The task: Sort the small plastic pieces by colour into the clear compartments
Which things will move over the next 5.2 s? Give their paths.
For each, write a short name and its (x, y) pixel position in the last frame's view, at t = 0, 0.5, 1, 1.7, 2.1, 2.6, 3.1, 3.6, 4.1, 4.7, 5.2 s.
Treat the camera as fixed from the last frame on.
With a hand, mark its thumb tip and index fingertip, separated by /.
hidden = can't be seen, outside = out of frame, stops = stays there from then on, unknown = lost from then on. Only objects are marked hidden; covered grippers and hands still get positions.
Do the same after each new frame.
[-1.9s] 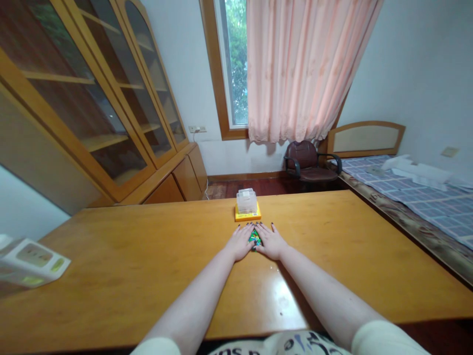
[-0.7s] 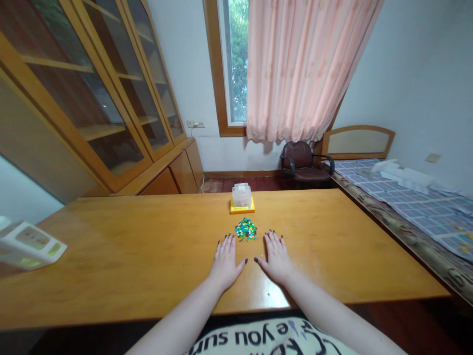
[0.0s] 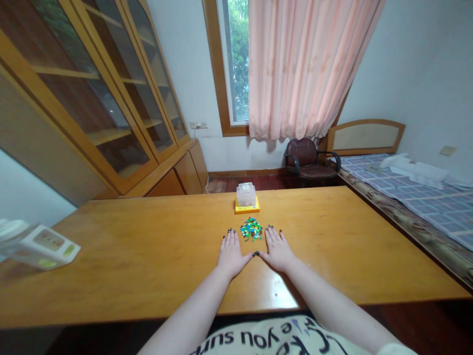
yellow cardboard box: (248, 208) (248, 208) (248, 208) (248, 208) (246, 208) (262, 209) (280, 213) (280, 209) stops
small clear plastic container: (246, 186) (246, 186) (246, 186) (246, 186) (246, 187) (263, 188) (283, 193) (284, 193) (259, 199) (234, 205) (178, 217)
clear plastic container: (247, 192) (247, 192) (247, 192) (247, 192) (246, 193) (264, 194) (283, 198) (284, 198) (264, 202) (241, 207) (225, 212)
clear plastic container: (247, 197) (247, 197) (247, 197) (247, 197) (246, 198) (264, 199) (283, 203) (284, 203) (267, 206) (248, 209) (242, 209)
clear plastic container: (247, 202) (247, 202) (247, 202) (247, 202) (247, 202) (264, 203) (283, 208) (283, 208) (272, 209) (258, 211) (256, 210)
right hand: (257, 251)/(266, 230) (257, 252)/(266, 230) (257, 251)/(266, 230) (260, 221)/(261, 210) (254, 218)/(253, 208) (272, 220)/(270, 211) (294, 226)/(290, 216) (287, 213)/(287, 196) unknown

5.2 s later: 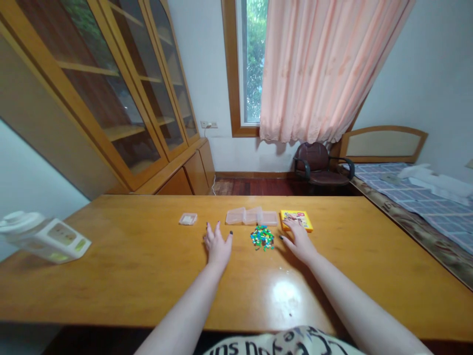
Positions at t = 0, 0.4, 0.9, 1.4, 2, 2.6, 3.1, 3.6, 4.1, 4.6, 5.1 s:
yellow cardboard box: (296, 220) (296, 220) (296, 220) (296, 220) (293, 213) (288, 210) stops
small clear plastic container: (188, 219) (196, 218) (207, 217) stops
clear plastic container: (235, 216) (235, 216) (234, 215) (225, 217) (227, 216) (226, 214) (228, 213) (228, 212) stops
clear plastic container: (270, 217) (270, 217) (270, 217) (270, 217) (268, 212) (266, 208) stops
left hand: (227, 232)/(216, 222) (201, 223)/(196, 214) (251, 228)/(250, 214) (245, 227)/(242, 214) (264, 230)/(265, 217) (237, 226)/(232, 215) (244, 228)/(241, 216) (246, 226)/(241, 214) (246, 224)/(240, 212) (247, 225)/(243, 212) (242, 219)/(234, 209)
right hand: (283, 236)/(282, 222) (299, 246)/(300, 235) (299, 245)/(300, 236) (296, 245)/(300, 232) (283, 232)/(291, 219) (283, 227)/(289, 217) (285, 226)/(293, 217) stops

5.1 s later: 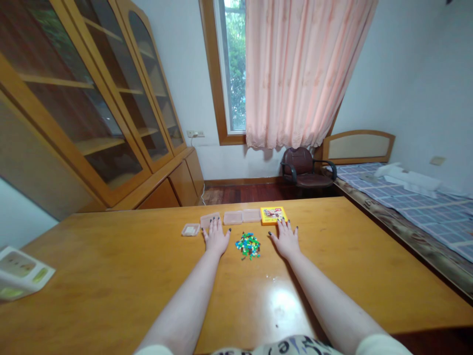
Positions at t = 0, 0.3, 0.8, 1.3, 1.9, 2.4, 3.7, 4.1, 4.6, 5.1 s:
small clear plastic container: (190, 230) (190, 230) (190, 230) (190, 230) (190, 230) (189, 230) (196, 221) stops
left hand: (228, 229)/(220, 219) (230, 230)/(223, 219) (232, 233)/(230, 221) (232, 234)/(230, 220) (232, 233)/(228, 220) (217, 229)/(207, 220) (207, 233)/(200, 221) (207, 233)/(202, 220) (207, 235)/(203, 222) (234, 251)/(237, 237)

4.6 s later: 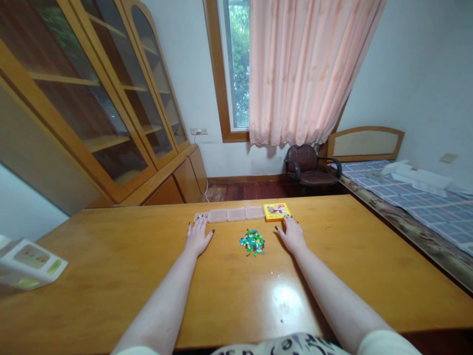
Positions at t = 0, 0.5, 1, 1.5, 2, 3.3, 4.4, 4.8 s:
left hand: (212, 231)/(208, 218) (238, 247)/(241, 234) (247, 245)/(244, 229) (245, 242)/(243, 229) (245, 243)/(244, 230) (256, 249)/(251, 232) (254, 249)/(254, 236) (255, 250)/(254, 236)
right hand: (278, 227)/(283, 218) (272, 233)/(273, 225) (269, 235)/(270, 238) (271, 242)/(264, 240) (259, 242)/(258, 230) (264, 233)/(261, 225) (261, 245)/(257, 242) (261, 244)/(258, 238)

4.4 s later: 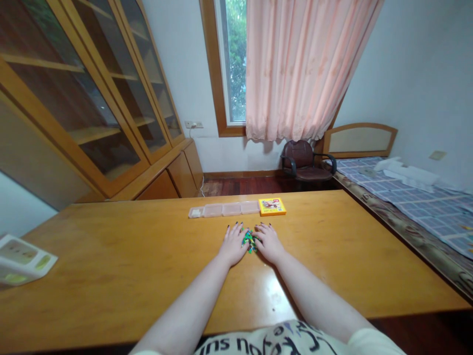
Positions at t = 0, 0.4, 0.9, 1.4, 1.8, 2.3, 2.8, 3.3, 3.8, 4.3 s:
left hand: (248, 243)/(248, 230) (249, 244)/(248, 230) (241, 237)/(242, 230) (242, 238)/(243, 227) (244, 238)/(244, 227) (239, 237)/(241, 233) stops
right hand: (255, 239)/(252, 235) (255, 238)/(252, 232) (258, 233)/(258, 227) (253, 241)/(252, 230) (251, 243)/(251, 229) (246, 243)/(245, 230) (246, 244)/(245, 232) (249, 238)/(250, 228) (248, 240)/(248, 231) (248, 241)/(247, 231)

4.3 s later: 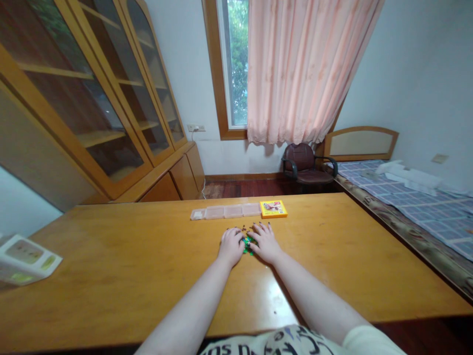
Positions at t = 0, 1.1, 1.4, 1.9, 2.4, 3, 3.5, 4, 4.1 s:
bunch of small brown plastic pieces: hidden (247, 227) (247, 227) (247, 227) (247, 227) (247, 224) (265, 226) stops
left hand: (241, 241)/(245, 238) (244, 240)/(245, 230) (247, 242)/(249, 232) (247, 242)/(248, 231) (242, 237)/(243, 229) (232, 231)/(236, 226) (234, 231)/(238, 227) (237, 239)/(244, 236) (244, 246)/(252, 239)
right hand: (249, 244)/(248, 234) (257, 234)/(255, 233) (258, 237)/(255, 236) (254, 242)/(250, 239) (252, 242)/(248, 234) (238, 238)/(238, 225) (263, 236)/(259, 225) (264, 239)/(261, 239) (268, 236)/(264, 240)

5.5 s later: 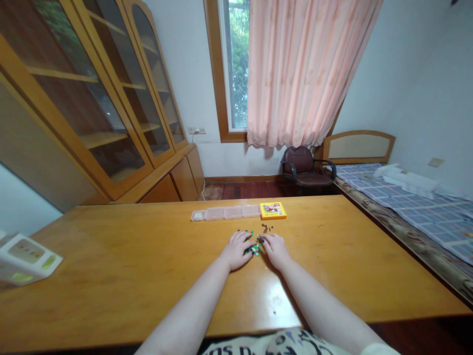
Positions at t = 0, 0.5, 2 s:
left hand: (252, 252)/(257, 244) (253, 254)/(258, 244) (252, 248)/(253, 235)

